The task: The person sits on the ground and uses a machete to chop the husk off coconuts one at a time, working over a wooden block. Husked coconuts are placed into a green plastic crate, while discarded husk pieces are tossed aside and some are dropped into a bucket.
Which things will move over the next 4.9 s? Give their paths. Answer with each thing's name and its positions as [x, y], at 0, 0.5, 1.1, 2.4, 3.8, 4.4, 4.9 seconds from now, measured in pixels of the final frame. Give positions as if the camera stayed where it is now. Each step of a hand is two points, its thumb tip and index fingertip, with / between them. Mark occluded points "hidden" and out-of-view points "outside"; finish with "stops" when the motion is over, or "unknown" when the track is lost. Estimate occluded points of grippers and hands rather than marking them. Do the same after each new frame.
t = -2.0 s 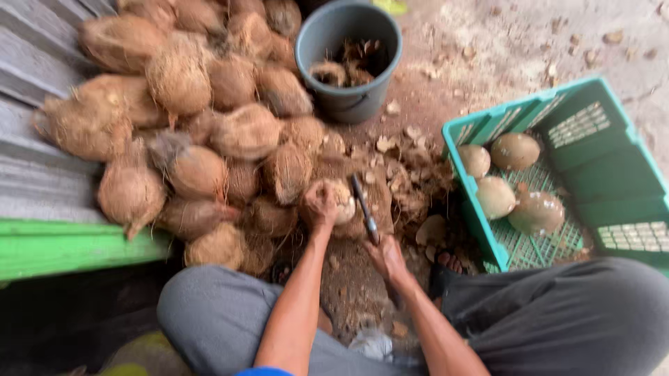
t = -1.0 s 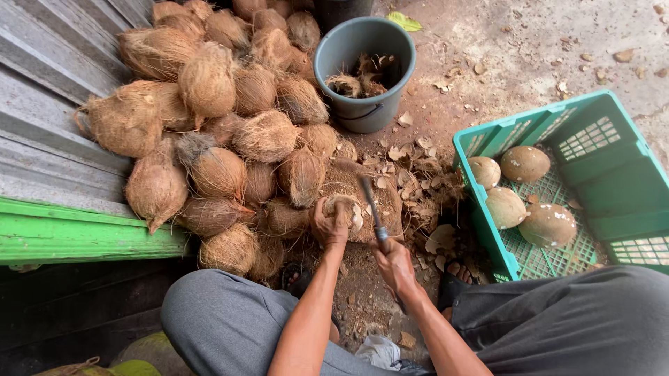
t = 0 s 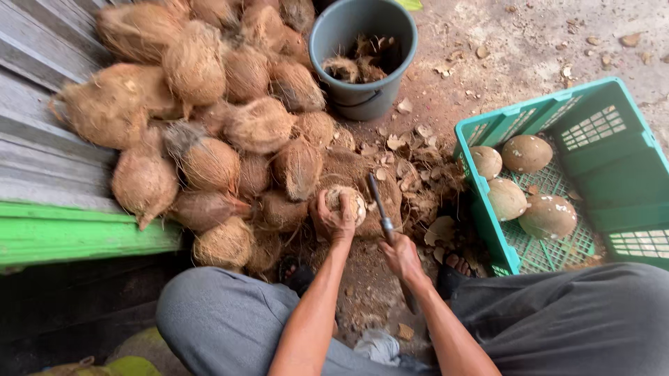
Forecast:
left hand: [345, 192]/[328, 191] [344, 190]/[329, 191] [347, 187]/[333, 188] [334, 177]/[337, 190] [336, 187]/[332, 189] stops

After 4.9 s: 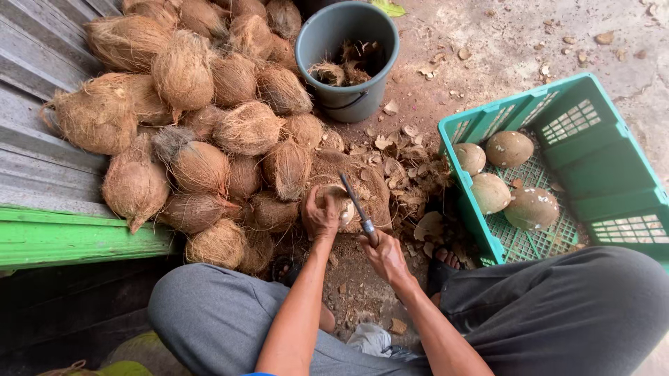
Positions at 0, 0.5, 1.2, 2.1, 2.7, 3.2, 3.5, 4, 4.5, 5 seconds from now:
left hand: [327, 190]/[318, 186] [325, 182]/[316, 182] [327, 189]/[317, 187] [327, 193]/[319, 194] [329, 190]/[318, 189] [317, 190]/[309, 191] [310, 187]/[312, 194] [316, 194]/[312, 202] [315, 199]/[311, 199] [312, 193]/[310, 194]
right hand: [362, 238]/[371, 250] [359, 238]/[363, 244] [358, 231]/[361, 242] [362, 235]/[359, 239] [358, 233]/[363, 245] [362, 235]/[360, 242] [357, 234]/[361, 238] [356, 247]/[354, 258] [355, 232]/[366, 246] [355, 229]/[362, 241]

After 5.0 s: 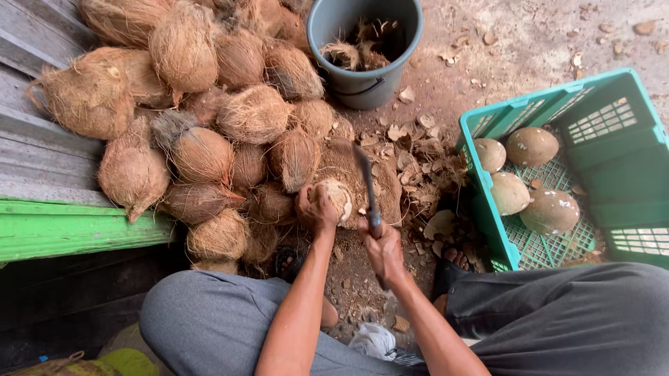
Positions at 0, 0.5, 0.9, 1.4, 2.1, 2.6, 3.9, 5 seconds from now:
machete: [373, 217] [365, 222] [383, 215] [380, 218] [389, 218] [378, 218] [376, 220] [423, 204]
left hand: [320, 186]/[318, 187] [322, 184]/[306, 188] [334, 199]/[312, 183] [337, 176]/[334, 179] [336, 180]/[336, 181] [338, 178]/[336, 180] [340, 180]/[337, 179] [341, 195]/[323, 182]
right hand: [363, 228]/[370, 240] [363, 237]/[365, 246] [385, 232]/[380, 234] [371, 229]/[381, 246] [375, 229]/[373, 234] [369, 232]/[370, 243] [368, 228]/[379, 240] [405, 215]/[410, 228]

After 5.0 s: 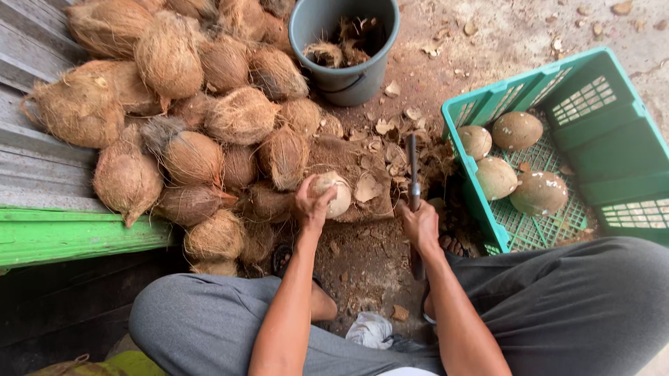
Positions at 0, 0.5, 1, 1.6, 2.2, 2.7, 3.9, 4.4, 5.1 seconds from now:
machete: [414, 191] [370, 211] [387, 193] [367, 211] [372, 204] [370, 203] [366, 218] [359, 216] [359, 221]
pale partly shelled coconut: [329, 194] [324, 190] [326, 194] [327, 194] [327, 192] [327, 192] [322, 204] [324, 199] [316, 198]
left hand: [333, 188]/[315, 177] [322, 176]/[307, 177] [311, 163]/[315, 183] [321, 162]/[324, 178] [317, 163]/[323, 177] [316, 164]/[319, 182] [313, 172]/[317, 178] [311, 168]/[316, 183] [313, 184]/[292, 185]
right hand: [397, 204]/[403, 216] [363, 228]/[370, 237] [376, 206]/[384, 220] [360, 223]/[359, 228] [361, 219]/[362, 229] [364, 222]/[371, 233] [364, 228]/[362, 232] [360, 232]/[357, 237] [353, 239]/[361, 247]

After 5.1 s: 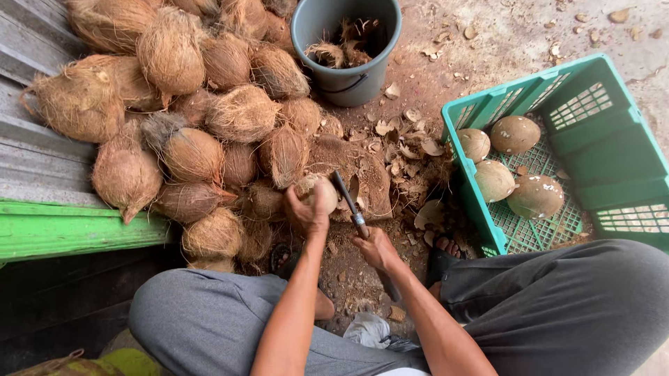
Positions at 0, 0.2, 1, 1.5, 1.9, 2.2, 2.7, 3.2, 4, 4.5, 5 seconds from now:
machete: [358, 219] [381, 205] [376, 195] [375, 199] [367, 205] [370, 199] [378, 191] [365, 204] [375, 203] [374, 211] [376, 210]
pale partly shelled coconut: [316, 195] [315, 192] [330, 187] [329, 188] [331, 190] [329, 187] [327, 184] [325, 191] [329, 191] stops
left hand: [313, 182]/[292, 182] [329, 186]/[298, 179] [328, 156]/[330, 169] [325, 162]/[325, 171] [328, 162]/[326, 168] [328, 162]/[328, 168] [325, 161]/[323, 166] [324, 167]/[318, 179] [328, 168]/[317, 174] [335, 168]/[325, 170] [336, 170]/[329, 166]
right hand: [352, 237]/[360, 245] [382, 224]/[380, 226] [366, 211]/[374, 225] [362, 212]/[367, 226] [359, 223]/[370, 234] [359, 215]/[362, 225] [364, 211]/[373, 221] [360, 220]/[361, 226] [367, 219]/[374, 230] [369, 227]/[370, 234] [366, 228]/[382, 231]

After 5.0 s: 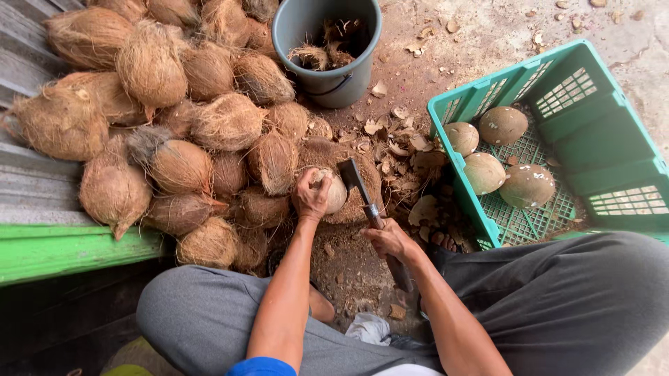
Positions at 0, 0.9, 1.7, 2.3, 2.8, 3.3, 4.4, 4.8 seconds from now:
machete: [371, 211] [388, 193] [371, 203] [367, 211] [368, 206] [378, 207] [374, 203] [366, 208]
left hand: [328, 174]/[321, 170] [333, 169]/[314, 170] [328, 168]/[311, 179] [323, 169]/[317, 175] [342, 189]/[306, 176] [340, 177]/[302, 167] [324, 167]/[330, 176] [324, 168]/[330, 178]
right hand: [363, 230]/[378, 232] [372, 210]/[384, 223] [359, 217]/[372, 232] [357, 225]/[366, 236] [358, 223]/[367, 233] [381, 225]/[378, 229] [365, 216]/[366, 223] [361, 221]/[361, 224]

